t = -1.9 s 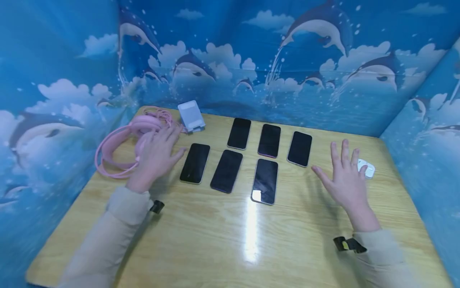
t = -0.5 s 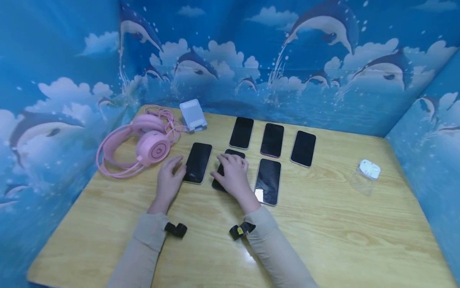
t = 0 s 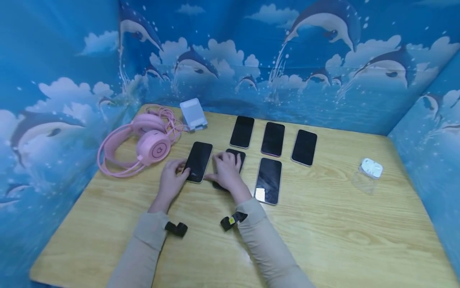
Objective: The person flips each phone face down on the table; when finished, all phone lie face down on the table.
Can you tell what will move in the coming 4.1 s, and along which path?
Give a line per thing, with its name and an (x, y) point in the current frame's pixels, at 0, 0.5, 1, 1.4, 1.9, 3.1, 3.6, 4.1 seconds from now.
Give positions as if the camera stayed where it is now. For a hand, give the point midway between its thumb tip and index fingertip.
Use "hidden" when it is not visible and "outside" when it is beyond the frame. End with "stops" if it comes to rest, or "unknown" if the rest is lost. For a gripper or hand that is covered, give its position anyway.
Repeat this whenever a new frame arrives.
left hand: (187, 164) (187, 165) (187, 164) (188, 163) (179, 160) (182, 164) (182, 163) (203, 165)
right hand: (207, 166) (206, 168) (199, 161) (192, 160) (189, 168) (194, 168) (202, 166) (236, 157)

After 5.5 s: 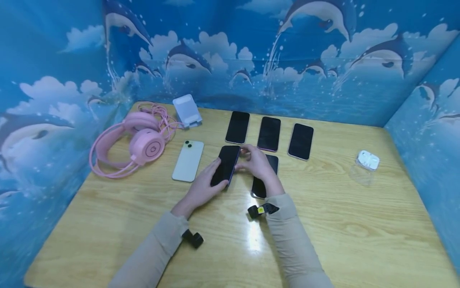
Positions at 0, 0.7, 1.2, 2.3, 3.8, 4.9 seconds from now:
left hand: (223, 169) (222, 168) (216, 166) (217, 166) (261, 174) unknown
right hand: (237, 155) (226, 148) (223, 153) (229, 158) (274, 164) (275, 167)

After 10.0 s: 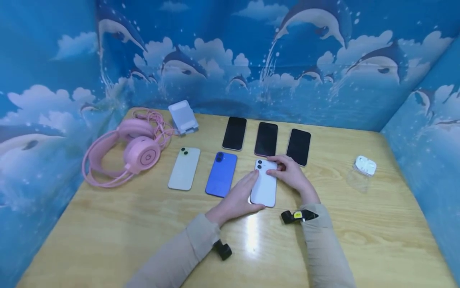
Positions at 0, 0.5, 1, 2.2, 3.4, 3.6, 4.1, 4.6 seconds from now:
white phone: (234, 134) (234, 134) (234, 134) (232, 132) (221, 130) (219, 131) (226, 131) (229, 133)
left hand: (261, 188) (257, 177) (226, 136) (226, 144) (216, 135) (212, 136) (218, 139) (221, 141)
right hand: (267, 165) (264, 164) (241, 144) (238, 139) (229, 140) (229, 143) (233, 143) (237, 143)

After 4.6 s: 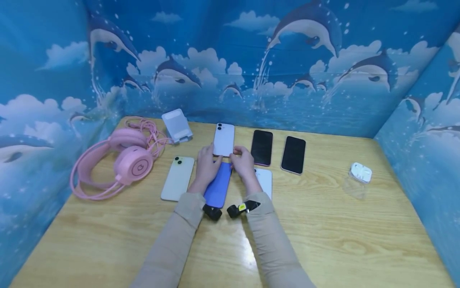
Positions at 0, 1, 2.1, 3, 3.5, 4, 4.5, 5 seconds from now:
pink phone: (262, 148) (262, 148) (262, 148) (252, 142) (251, 142) (257, 145) stops
left hand: (216, 149) (244, 148) (250, 155) stops
right hand: (232, 150) (267, 153) (270, 154) (254, 149) (255, 152) (258, 155) (260, 154) (266, 151)

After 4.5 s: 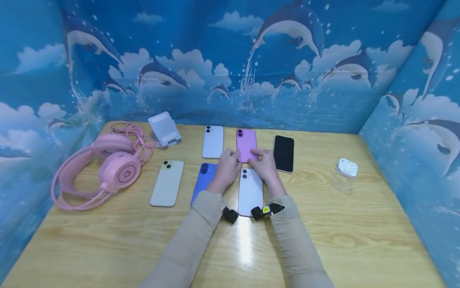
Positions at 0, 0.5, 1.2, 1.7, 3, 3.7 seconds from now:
white phone: (283, 154) (283, 154) (283, 154) (284, 154) (275, 146) (277, 148)
left hand: (240, 156) (239, 154) (275, 157) (276, 162) (273, 154) (272, 155)
right hand: (249, 154) (255, 151) (292, 157) (291, 158) (275, 158) (280, 157)

